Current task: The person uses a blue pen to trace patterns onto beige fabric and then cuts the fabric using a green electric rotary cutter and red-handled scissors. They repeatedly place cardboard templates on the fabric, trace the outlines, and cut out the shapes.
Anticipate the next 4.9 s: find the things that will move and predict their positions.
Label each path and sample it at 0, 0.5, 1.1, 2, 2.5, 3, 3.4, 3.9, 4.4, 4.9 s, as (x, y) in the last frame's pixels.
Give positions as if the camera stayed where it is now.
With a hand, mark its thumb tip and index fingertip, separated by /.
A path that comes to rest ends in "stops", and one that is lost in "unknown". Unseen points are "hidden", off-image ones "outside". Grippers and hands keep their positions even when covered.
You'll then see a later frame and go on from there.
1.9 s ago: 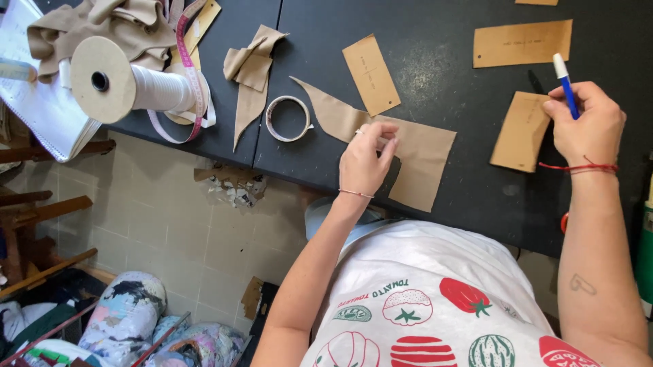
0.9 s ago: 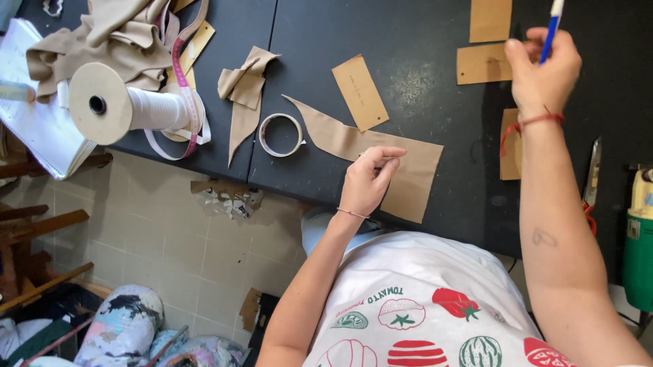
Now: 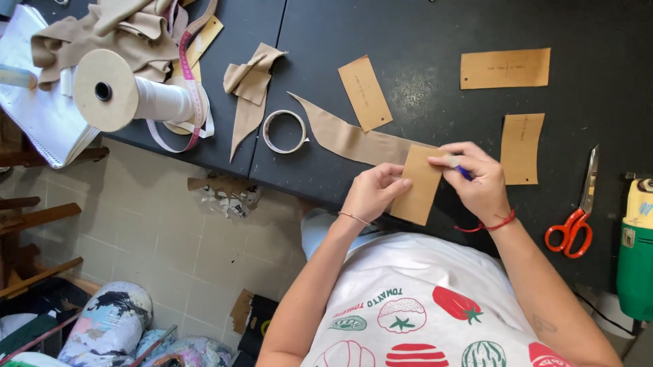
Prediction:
blue pen with white cap: (462, 171) (461, 149) (458, 146) (413, 165) (446, 108) (436, 205) (486, 214) (537, 208) stops
plain rectangular cardboard template: (417, 185) (416, 187) (409, 177) (405, 175) (415, 172) (417, 175) (422, 182) (414, 183) (510, 148) (510, 148)
green electric rotary cutter: (637, 250) (637, 250) (637, 250) (637, 250) (637, 250) (637, 250) (637, 250) (646, 237) (637, 267) (499, 232)
left hand: (409, 183)/(408, 171) (401, 190)/(394, 178) (418, 214)/(430, 198) (424, 219)/(429, 193) (414, 215)/(429, 199) (394, 193)/(407, 191) (402, 186)/(408, 188) (403, 164)/(422, 136) (431, 167)/(431, 163) (393, 232)/(406, 227)
right hand: (442, 166)/(432, 158) (437, 156)/(442, 151) (436, 154)/(440, 150) (406, 180)/(403, 181) (425, 128)/(426, 127) (414, 210)/(411, 205) (460, 211)/(458, 212) (622, 234)/outside (651, 274)/(625, 250) (499, 268)/(496, 234)

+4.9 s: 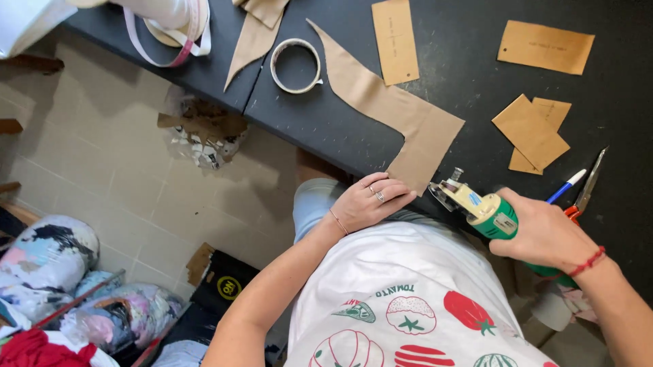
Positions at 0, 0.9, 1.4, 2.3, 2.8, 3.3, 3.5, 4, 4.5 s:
green electric rotary cutter: (494, 216) (451, 190) (437, 232) (386, 218) (393, 197) (407, 173) (412, 163) (428, 141) (613, 240)
L-shaped beige fabric piece: (400, 110) (394, 111) (386, 102) (384, 103) (384, 102) (385, 103) (385, 102) (385, 99) (382, 83)
left hand: (399, 196)/(415, 193) (391, 201)/(406, 199) (377, 168)/(372, 162) (380, 162)/(374, 160) (378, 162)/(372, 160) (376, 163)/(371, 161) (376, 164)/(371, 161) (366, 152)/(363, 149) (451, 116)/(458, 85)
right hand: (496, 248)/(498, 216) (453, 217)/(453, 181) (425, 252)/(440, 225) (359, 210)/(391, 218) (368, 186)/(399, 197) (382, 163)/(412, 176) (388, 154)/(417, 167) (395, 142)/(427, 142) (573, 234)/(620, 236)

